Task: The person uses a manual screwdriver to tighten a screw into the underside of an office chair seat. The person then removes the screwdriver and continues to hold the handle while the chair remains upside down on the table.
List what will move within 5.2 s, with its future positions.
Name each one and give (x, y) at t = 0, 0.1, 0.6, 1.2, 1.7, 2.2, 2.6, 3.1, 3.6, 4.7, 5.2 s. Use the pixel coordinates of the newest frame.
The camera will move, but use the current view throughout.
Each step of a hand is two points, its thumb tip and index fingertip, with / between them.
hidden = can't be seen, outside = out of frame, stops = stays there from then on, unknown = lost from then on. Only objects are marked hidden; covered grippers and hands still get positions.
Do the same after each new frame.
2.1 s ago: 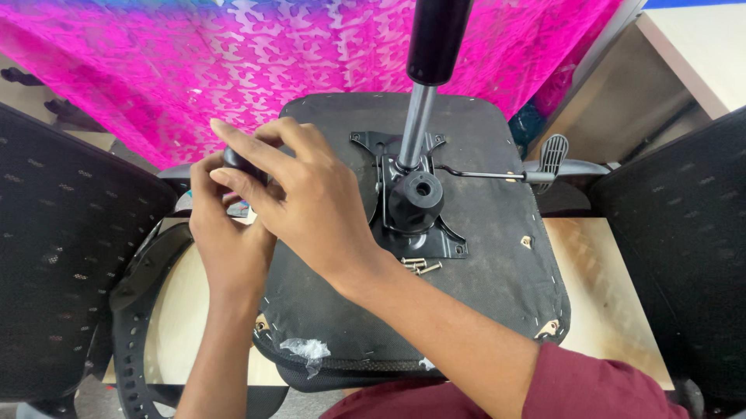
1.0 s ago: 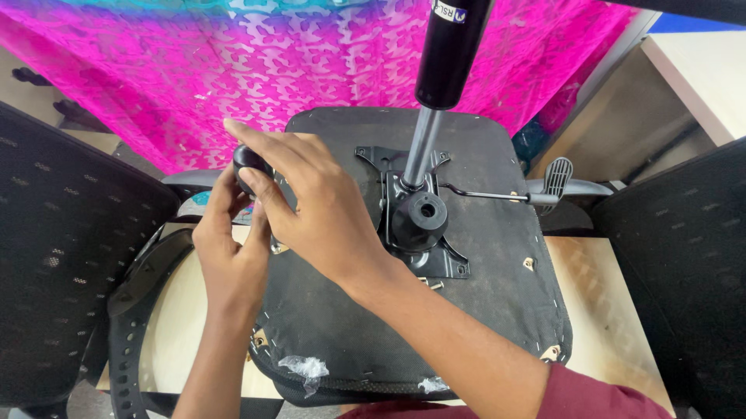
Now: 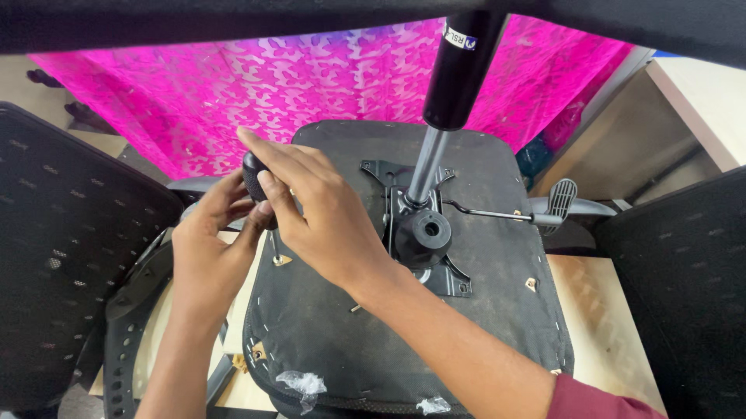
black-handled screwdriver: (260, 196) (260, 186) (246, 190) (257, 193) (261, 189) (263, 192) (259, 188) (258, 193) (257, 194) (248, 192) (248, 193)
left hand: (270, 208)/(251, 168) (268, 212)/(241, 173) (271, 211)/(233, 184) (267, 211)/(240, 180) (275, 206)/(245, 177) (279, 208)/(240, 176) (274, 211)/(246, 174) (276, 210)/(237, 174) (270, 215)/(236, 176) (268, 213)/(247, 174) (268, 212)/(247, 174)
right hand: (251, 176)/(235, 125) (242, 187)/(238, 135) (230, 200)/(223, 152) (237, 205)/(232, 163) (239, 193)/(233, 153) (250, 200)/(238, 164) (245, 195)/(238, 155) (239, 207)/(232, 162) (239, 210)/(237, 169) (240, 192)/(226, 149) (246, 187)/(231, 152)

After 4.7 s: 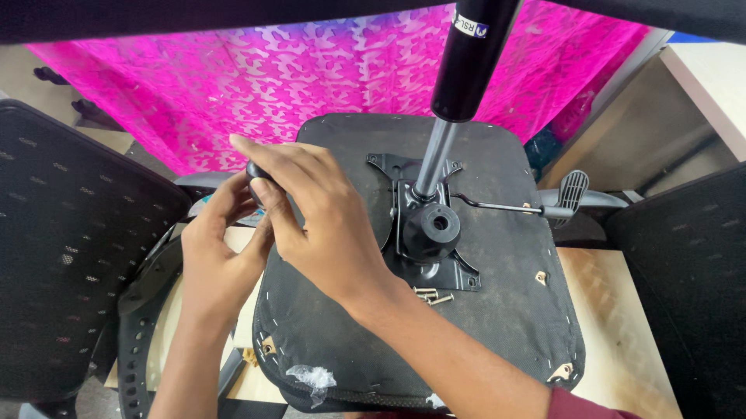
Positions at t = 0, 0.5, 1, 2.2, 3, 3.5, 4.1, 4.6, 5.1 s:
black-handled screwdriver: (259, 186) (259, 187) (262, 184) (272, 173) (265, 183) (265, 181) stops
left hand: (279, 208)/(257, 167) (278, 206)/(257, 167) (282, 204)/(253, 167) (294, 205)/(268, 162) (289, 203)/(252, 164) stops
right hand: (252, 185)/(237, 141) (257, 180)/(242, 144) (251, 179)/(248, 130) (260, 180)/(251, 129) (250, 196)/(239, 151) (254, 194)/(249, 149) (256, 176)/(244, 123) (254, 177)/(243, 127) (255, 174)/(246, 128)

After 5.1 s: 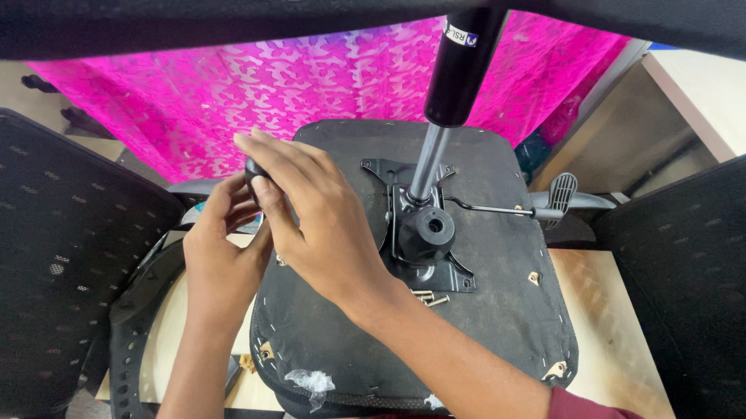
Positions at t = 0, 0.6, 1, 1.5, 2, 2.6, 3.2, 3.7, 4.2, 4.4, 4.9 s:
black-handled screwdriver: (256, 184) (261, 188) (261, 187) (263, 187) (275, 199) (272, 195) (265, 200) (262, 195) (266, 192) stops
left hand: (279, 214)/(252, 174) (289, 208)/(237, 165) (286, 208)/(249, 159) (279, 217)/(262, 164) (282, 220)/(263, 172) (282, 224)/(263, 183) (278, 223)/(259, 182) (275, 225)/(255, 183) (279, 223)/(251, 186) (284, 222)/(261, 180) (282, 221)/(260, 173)
right hand: (245, 182)/(235, 137) (241, 200)/(237, 152) (246, 195)/(235, 144) (250, 201)/(244, 143) (262, 195)/(259, 147) (251, 197)/(250, 138) (254, 183)/(241, 138) (250, 187)/(239, 141) (244, 201)/(240, 148) (246, 191)/(239, 137) (255, 182)/(247, 124)

